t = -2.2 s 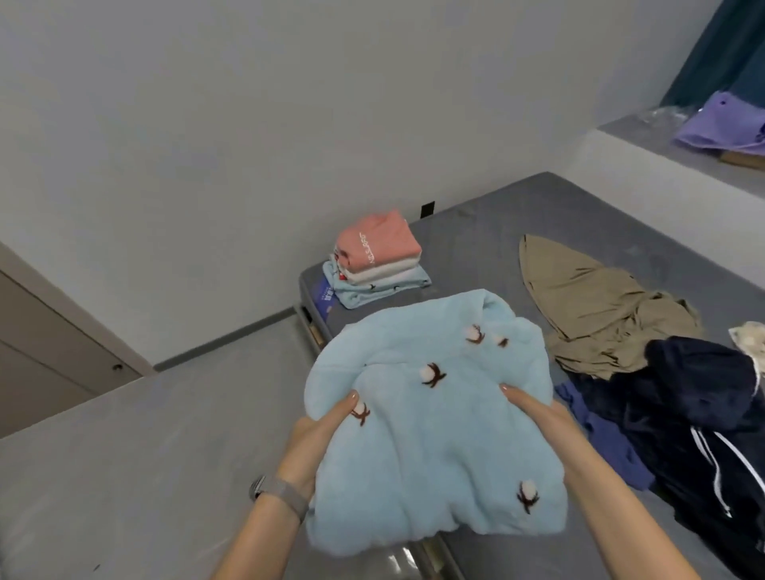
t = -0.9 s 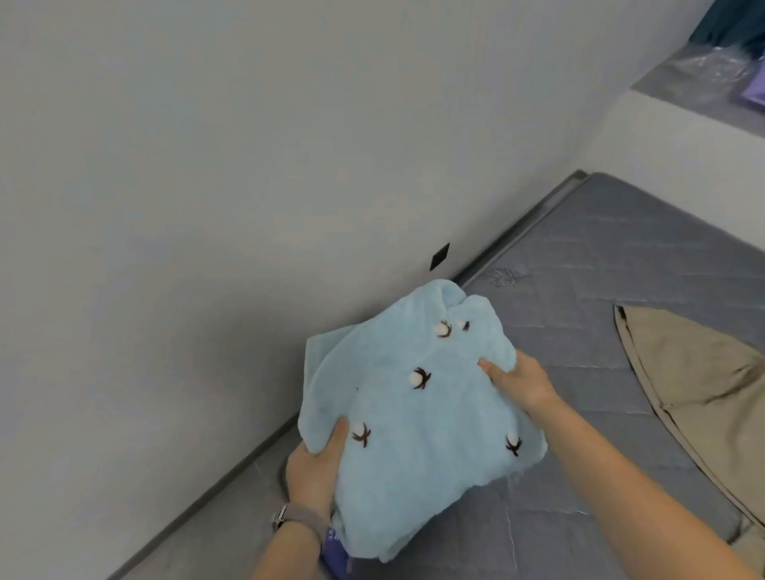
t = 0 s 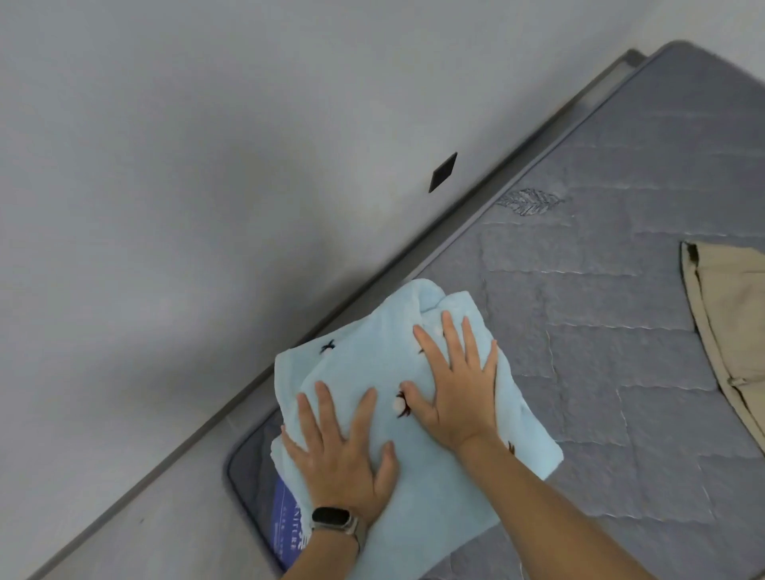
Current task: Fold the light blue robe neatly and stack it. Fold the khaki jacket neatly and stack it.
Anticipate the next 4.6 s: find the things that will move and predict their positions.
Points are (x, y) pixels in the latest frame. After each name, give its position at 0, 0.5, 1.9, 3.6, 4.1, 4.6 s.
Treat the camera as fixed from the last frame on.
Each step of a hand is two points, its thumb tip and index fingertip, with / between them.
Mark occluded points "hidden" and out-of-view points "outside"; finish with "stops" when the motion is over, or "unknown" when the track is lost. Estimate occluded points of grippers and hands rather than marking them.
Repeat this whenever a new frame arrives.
light blue fleece robe: (406, 428) (406, 428) (393, 403) stops
khaki jacket: (733, 323) (733, 323) (733, 323) outside hidden hidden
left hand: (389, 436)/(365, 382) (387, 431)/(368, 383) (515, 570)/(525, 515) outside unknown
right hand: (403, 377)/(418, 323) (406, 374)/(420, 325) (604, 517)/(623, 500) outside unknown

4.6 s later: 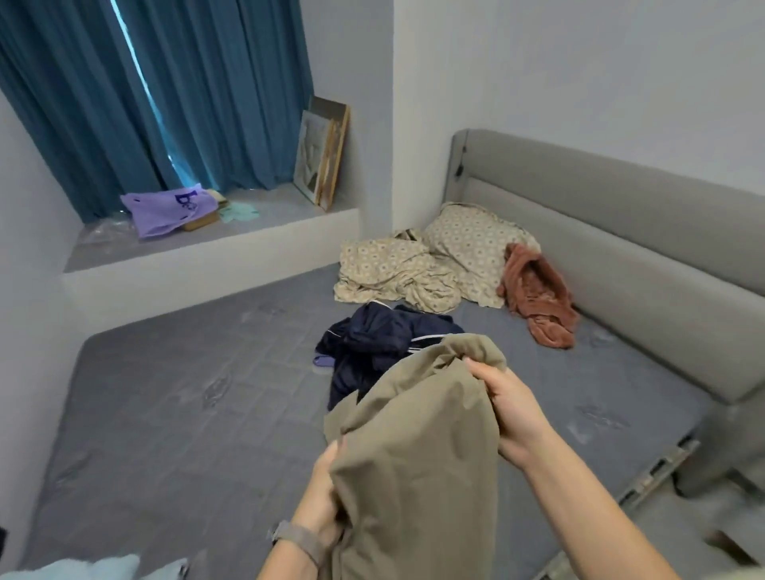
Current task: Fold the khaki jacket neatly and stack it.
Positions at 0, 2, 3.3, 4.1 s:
khaki jacket: (418, 460) (671, 311) (574, 388) (602, 416)
left hand: (354, 444)/(368, 446) (567, 275)/(570, 278) (593, 452)/(560, 433) (635, 496)/(603, 484)
right hand: (457, 364)/(445, 350) (723, 241)/(727, 237) (611, 416)/(588, 392) (652, 444)/(651, 426)

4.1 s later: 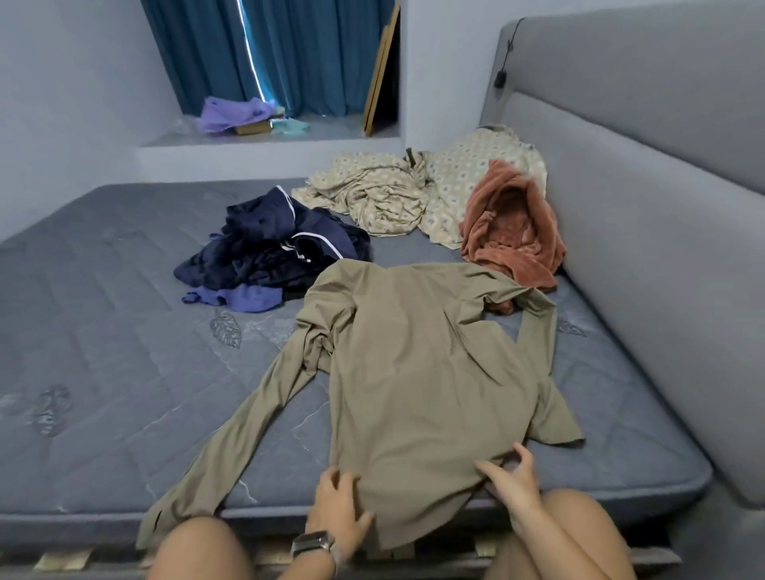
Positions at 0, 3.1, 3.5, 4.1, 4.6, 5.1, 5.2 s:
khaki jacket: (418, 383) hidden (370, 354) (379, 370) (394, 367) (360, 342) (363, 329)

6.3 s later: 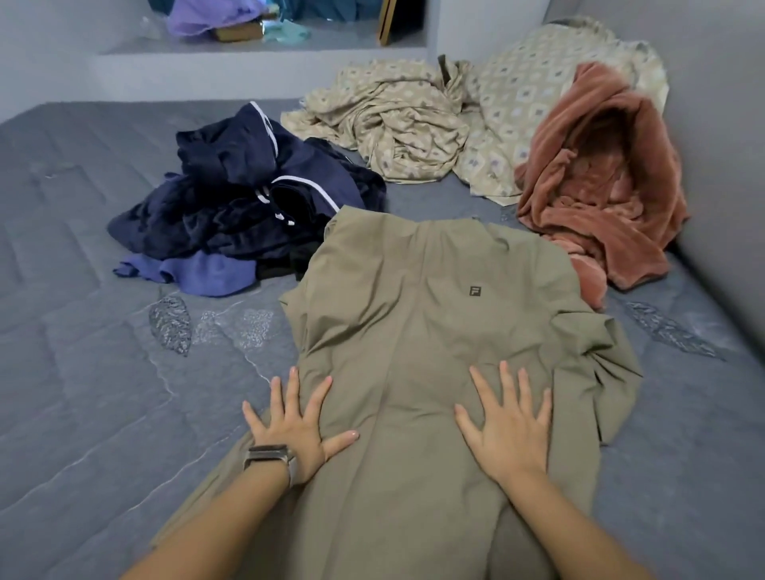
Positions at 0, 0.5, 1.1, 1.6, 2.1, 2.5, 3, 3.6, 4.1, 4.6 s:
khaki jacket: (424, 395) (423, 450) (414, 482) (428, 520) (431, 508) (438, 498) (447, 546) (433, 486) (437, 464) (430, 462)
left hand: (358, 429)/(324, 369) (327, 560)/(305, 505) outside outside outside outside outside (353, 567)/(355, 525) (379, 512)/(377, 493) (389, 484)/(395, 467)
right hand: (458, 407)/(475, 373) outside/(491, 561) outside outside outside outside outside (591, 464)/(591, 455) (718, 390)/(707, 374) (478, 485)/(419, 435)

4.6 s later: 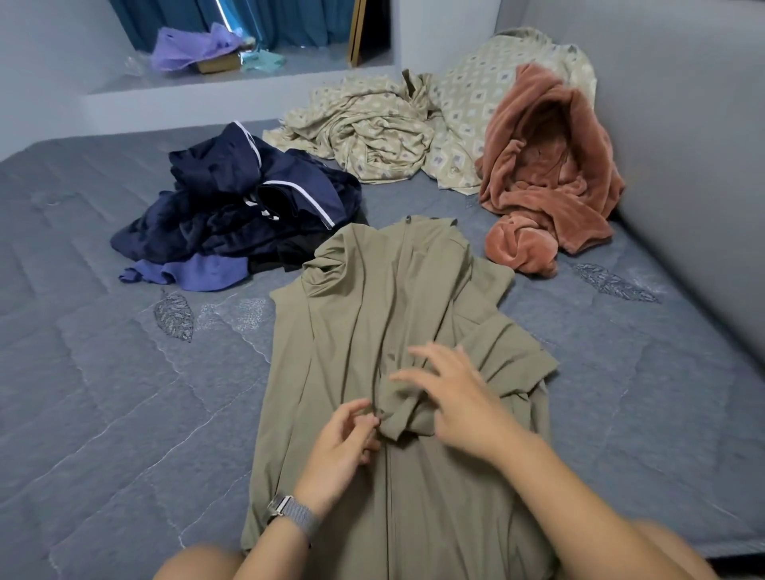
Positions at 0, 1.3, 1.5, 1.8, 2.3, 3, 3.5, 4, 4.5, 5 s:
khaki jacket: (404, 395) (398, 391) (394, 387) (384, 387) (393, 391) (401, 391) (402, 389) (408, 386) (422, 370) (421, 371)
left hand: (371, 418)/(376, 404) (240, 438)/(281, 423) (251, 442)/(254, 482) (326, 485)/(308, 457) (327, 459)/(320, 479) (318, 497)/(334, 456) (358, 483)/(357, 491) (330, 450)/(312, 466) (349, 456)/(354, 405) (393, 413)/(379, 424)
right hand: (444, 407)/(392, 372) (419, 399)/(430, 424) (401, 390)/(389, 397) (421, 318)/(401, 310) (501, 311)/(488, 285) (498, 343)/(521, 300) (469, 334)/(466, 313) (508, 318)/(536, 319) (505, 298)/(512, 263) (507, 332)/(515, 300)

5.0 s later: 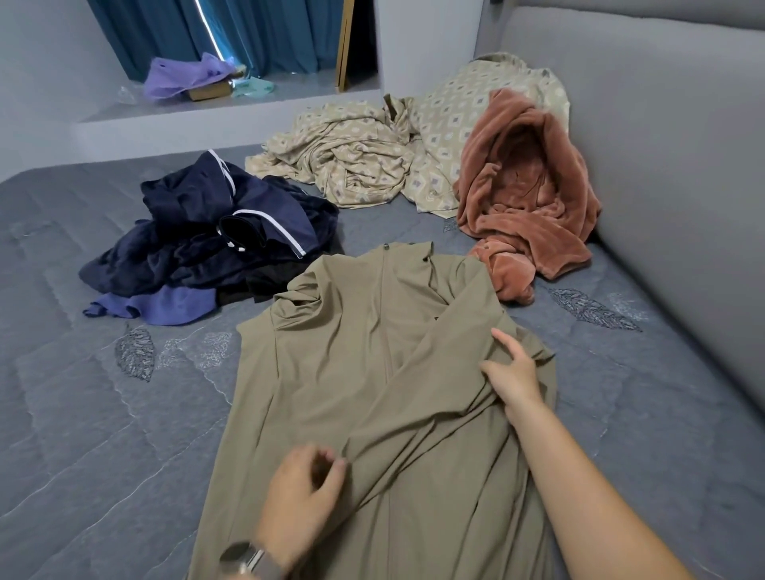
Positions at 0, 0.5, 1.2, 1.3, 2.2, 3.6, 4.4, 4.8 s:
khaki jacket: (385, 413) (419, 390) (410, 397) (402, 403) (359, 486) (354, 479) (368, 468) (387, 446)
left hand: (350, 464)/(336, 475) (480, 302)/(449, 308) (439, 384)/(432, 357) (397, 447)/(397, 412) (209, 570)/outside (206, 571)/(211, 564) (295, 546)/(262, 573) (309, 469)/(309, 477)
right hand: (478, 367)/(486, 332) (486, 374)/(488, 339) (470, 369)/(499, 332) (428, 400)/(437, 357) outside outside (488, 376)/(496, 370) (491, 319)/(488, 310)

